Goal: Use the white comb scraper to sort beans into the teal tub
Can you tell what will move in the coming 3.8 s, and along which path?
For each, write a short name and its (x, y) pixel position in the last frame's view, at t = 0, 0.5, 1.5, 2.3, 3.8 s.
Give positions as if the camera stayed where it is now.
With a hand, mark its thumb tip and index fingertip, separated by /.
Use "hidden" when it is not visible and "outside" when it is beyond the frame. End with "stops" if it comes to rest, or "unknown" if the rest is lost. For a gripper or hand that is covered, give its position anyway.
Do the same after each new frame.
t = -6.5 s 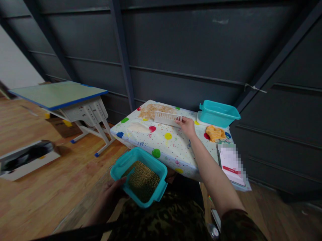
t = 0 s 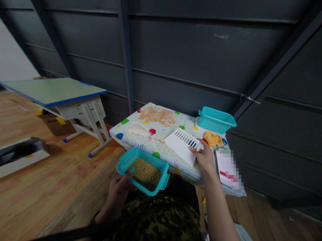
white comb scraper: (183, 145) (178, 149) (176, 141) (176, 139) (187, 124)
right hand: (189, 146)/(195, 139) (186, 150)/(190, 142) (184, 142)/(188, 134) (183, 140)/(187, 132) (193, 128)/(194, 129)

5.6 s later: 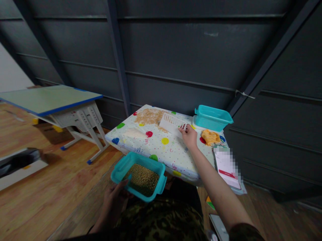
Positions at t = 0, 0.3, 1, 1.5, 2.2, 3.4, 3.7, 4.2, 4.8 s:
white comb scraper: (173, 125) (171, 125) (169, 127) (169, 128) (167, 131) (179, 142) (178, 144) (172, 146) (179, 137)
right hand: (180, 128)/(184, 131) (179, 129)/(182, 131) (177, 130)/(179, 131) (177, 130)/(179, 130) (174, 132)/(177, 132) (187, 142)/(191, 137) (186, 144)/(190, 138) (180, 145)/(183, 139) (186, 137)/(192, 131)

